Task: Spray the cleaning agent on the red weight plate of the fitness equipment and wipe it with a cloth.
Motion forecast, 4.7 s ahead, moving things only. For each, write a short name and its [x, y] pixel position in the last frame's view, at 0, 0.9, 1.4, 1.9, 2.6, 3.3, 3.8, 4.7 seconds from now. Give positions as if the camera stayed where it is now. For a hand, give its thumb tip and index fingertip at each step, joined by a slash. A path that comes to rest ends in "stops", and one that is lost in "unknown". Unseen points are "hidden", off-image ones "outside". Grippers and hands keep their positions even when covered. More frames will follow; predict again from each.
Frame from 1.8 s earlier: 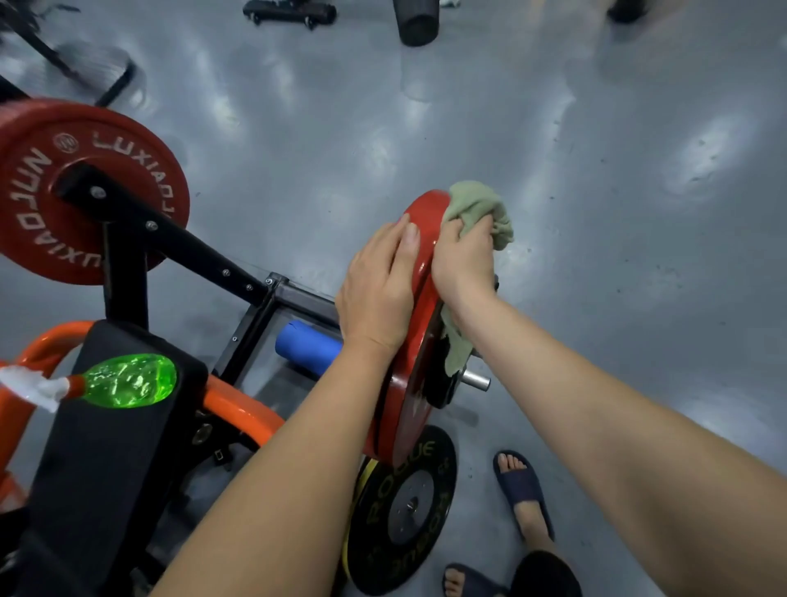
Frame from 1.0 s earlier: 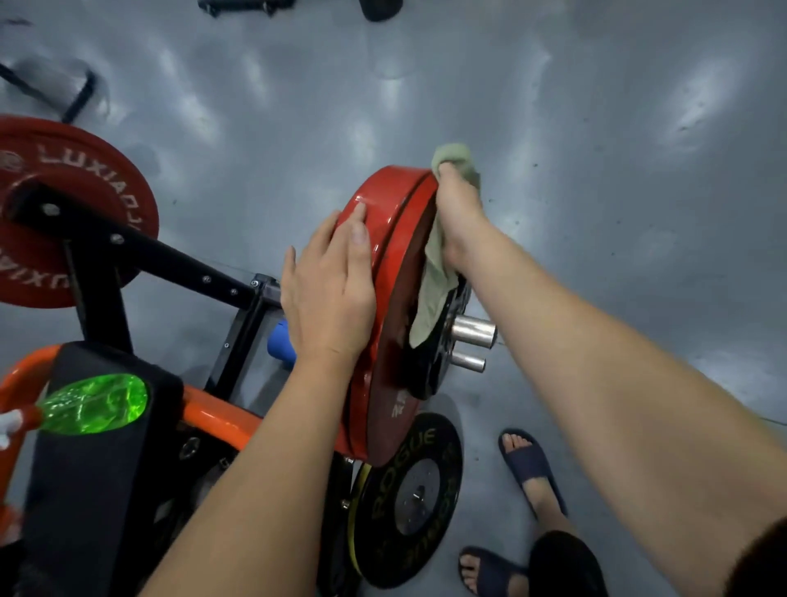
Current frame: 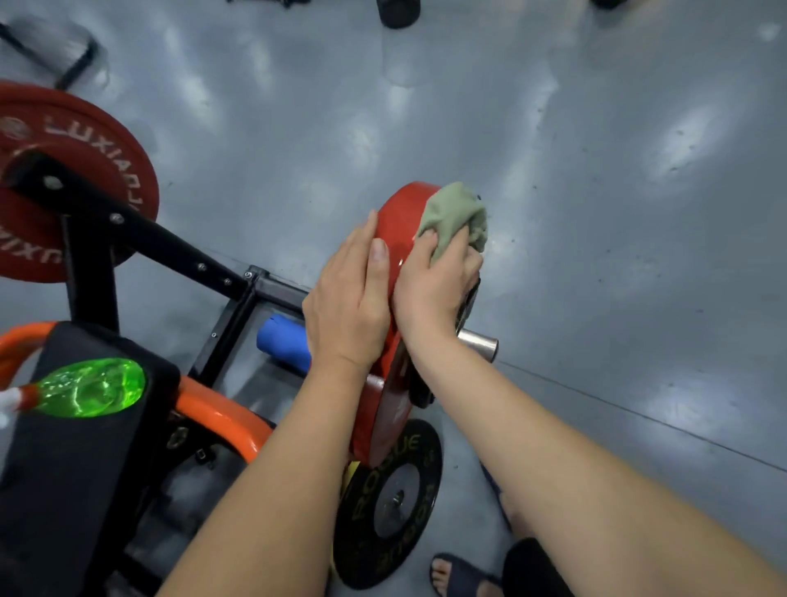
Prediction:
light green cloth: [455, 219] [468, 200] [463, 214] [438, 317] [474, 268] [471, 212] [438, 314] [460, 291]
left hand: [375, 241]/[373, 208] [397, 246]/[388, 214] [387, 240]/[384, 210] [382, 241]/[387, 216] [390, 244]/[388, 216] [377, 239]/[385, 213] [368, 239]/[385, 213] [370, 256]/[379, 220]
right hand: [431, 234]/[459, 222] [457, 189]/[476, 223] [438, 210]/[464, 224] [397, 316]/[420, 312] [446, 260]/[465, 246] [448, 198]/[466, 208] [393, 325]/[427, 300] [437, 284]/[437, 268]

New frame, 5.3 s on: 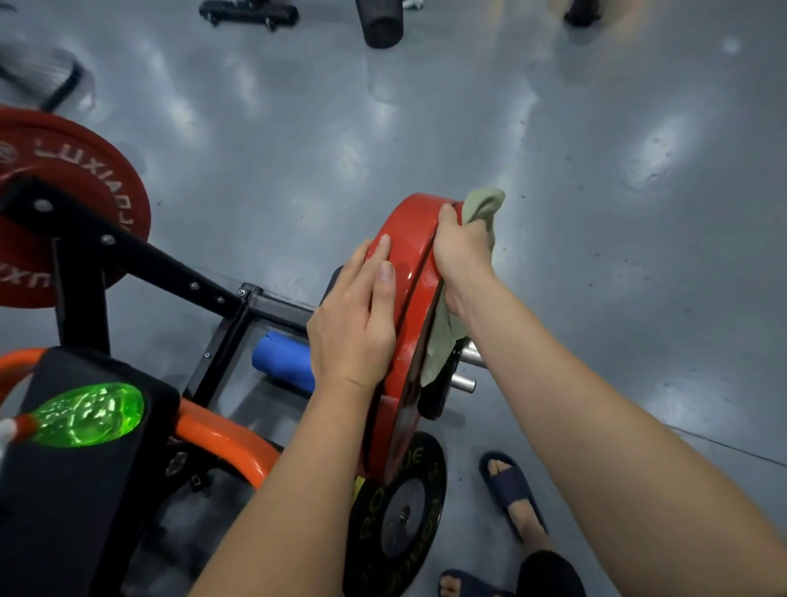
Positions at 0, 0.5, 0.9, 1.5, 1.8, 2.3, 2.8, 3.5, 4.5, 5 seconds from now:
light green cloth: [473, 234] [453, 317] [470, 272] [482, 259] [454, 285] [477, 221] [438, 362] [484, 289] [467, 265] [469, 313]
right hand: [447, 200]/[455, 220] [396, 330]/[436, 306] [448, 277]/[458, 245] [459, 205]/[449, 227] [452, 194]/[453, 211] [450, 218]/[460, 220] [398, 399]/[390, 366] [472, 241]/[444, 250] [426, 258]/[459, 241] [434, 323]/[430, 289]

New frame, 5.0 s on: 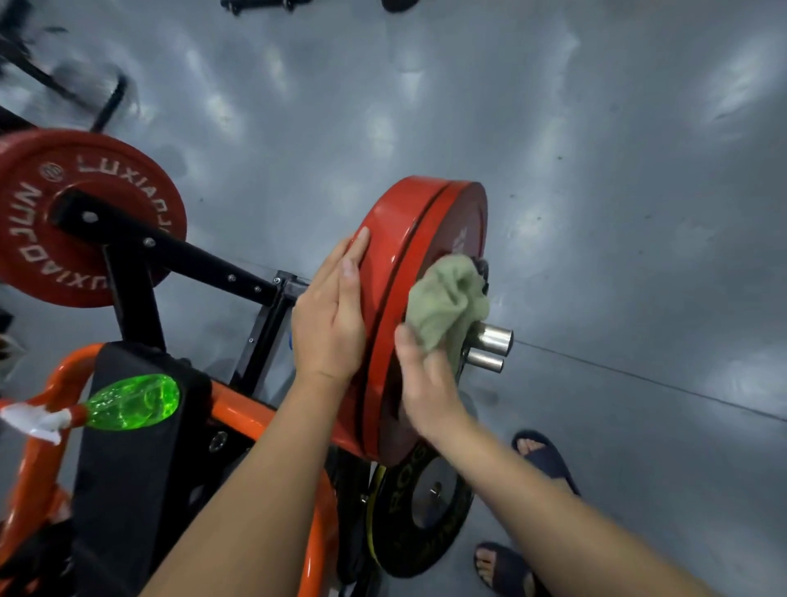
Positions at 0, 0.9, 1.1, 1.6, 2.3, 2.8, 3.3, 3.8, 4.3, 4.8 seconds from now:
light green cloth: [448, 305] [458, 283] [475, 250] [487, 220] outside [118, 1] [78, 126] [85, 285] [60, 392] [59, 354]
left hand: [341, 259]/[360, 232] [347, 262]/[360, 231] [348, 261]/[362, 231] [338, 241]/[360, 277] outside [64, 15]/outside [23, 176]/[31, 132] [14, 303]/[31, 325] [9, 392]/outside [7, 395]/[14, 399]
right hand: [405, 319]/[411, 282] [475, 211]/[448, 236] [460, 206]/[431, 234] [503, 140]/[492, 180] outside outside [45, 100]/[73, 121] [66, 289]/[4, 306] [100, 383]/[24, 408] [104, 388]/[24, 425]

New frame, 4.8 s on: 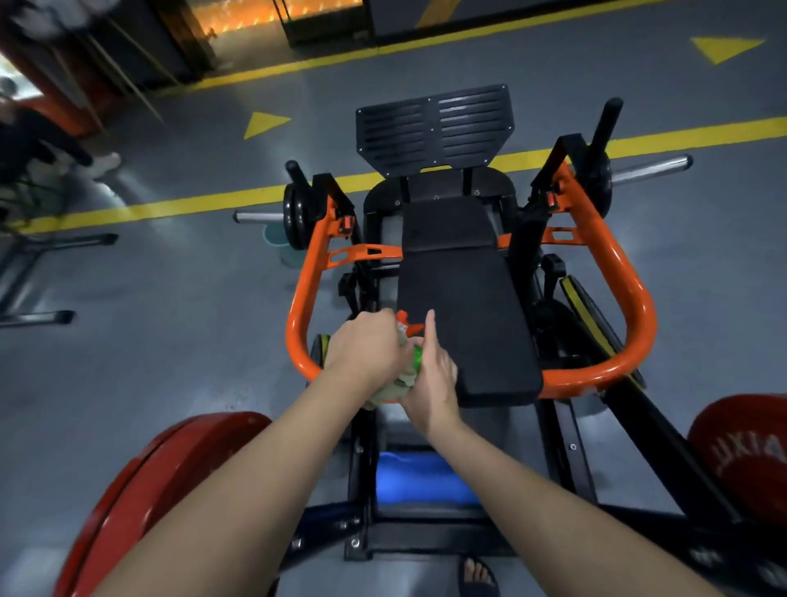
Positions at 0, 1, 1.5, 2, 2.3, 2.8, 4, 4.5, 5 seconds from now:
light green cloth: [393, 384] outside outside outside [172, 574] [299, 445] [283, 462] [171, 590] outside
green spray bottle: [412, 354] outside outside outside [344, 502] [437, 354] [448, 355] stops
left hand: [409, 334]/[387, 337] outside outside outside [139, 513]/[155, 519] [287, 395]/[293, 403] [266, 418]/[276, 423] [84, 576]/[109, 554] [84, 570]/[90, 523]
right hand: [385, 371]/[433, 312] outside outside outside [323, 479]/[335, 486] [417, 331]/[437, 340] [290, 493]/[313, 430] [194, 576]/[187, 553] outside

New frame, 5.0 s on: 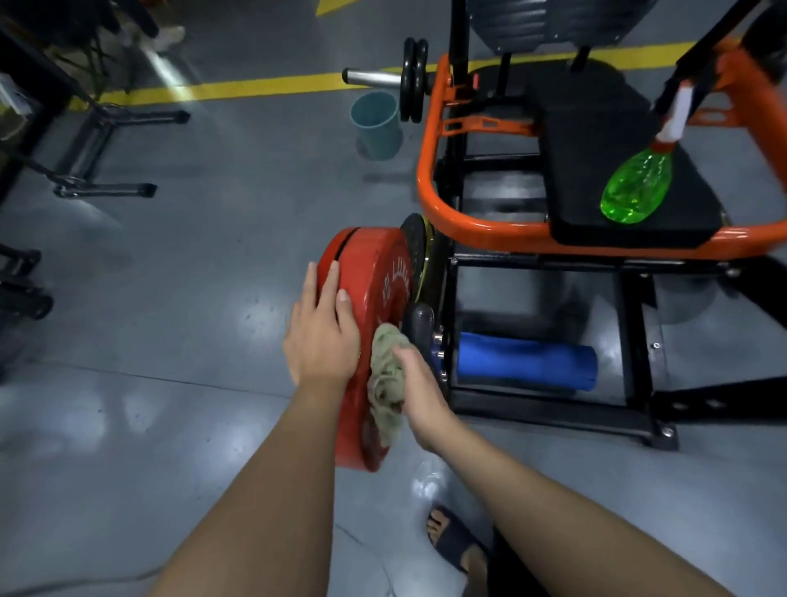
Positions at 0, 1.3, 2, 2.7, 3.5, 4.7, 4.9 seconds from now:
light green cloth: [386, 379] [390, 287] [410, 293] [385, 287] [387, 335] [382, 431] [385, 312]
left hand: [337, 295]/[330, 265] [337, 290]/[333, 259] [340, 287]/[336, 256] [343, 258]/[341, 237] [343, 302]/[335, 272] [336, 296]/[336, 266] [338, 298]/[336, 267]
right hand: [382, 349]/[374, 342] [385, 250]/[397, 270] [410, 275]/[402, 276] [376, 268]/[368, 295] [385, 305]/[372, 327] [368, 373]/[379, 399] [383, 266]/[382, 286]

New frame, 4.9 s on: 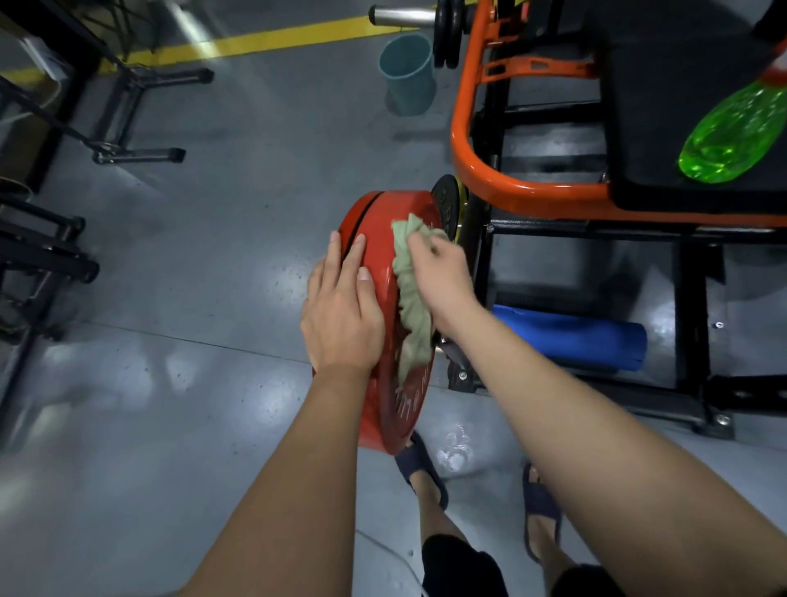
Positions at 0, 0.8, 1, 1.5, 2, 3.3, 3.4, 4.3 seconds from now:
light green cloth: [412, 289] [403, 353] [413, 424] [406, 385] [414, 266] [413, 308] [410, 338] [408, 327]
thick red weight plate: [391, 318] [391, 319] [400, 318] [398, 312] [404, 314] [405, 304] [403, 306] [401, 326]
left hand: [359, 273]/[357, 238] [377, 190]/[375, 183] [383, 257]/[384, 229] [384, 240]/[386, 219] [379, 240]/[386, 221] [384, 236]/[388, 219] [385, 235]/[388, 219] [379, 215]/[376, 207]
right hand: [410, 236]/[409, 259] [396, 326]/[405, 357] [397, 360]/[411, 390] [400, 358]/[404, 385] [415, 244]/[415, 270] [403, 295]/[400, 319] [404, 317]/[409, 343] [400, 269]/[405, 302]

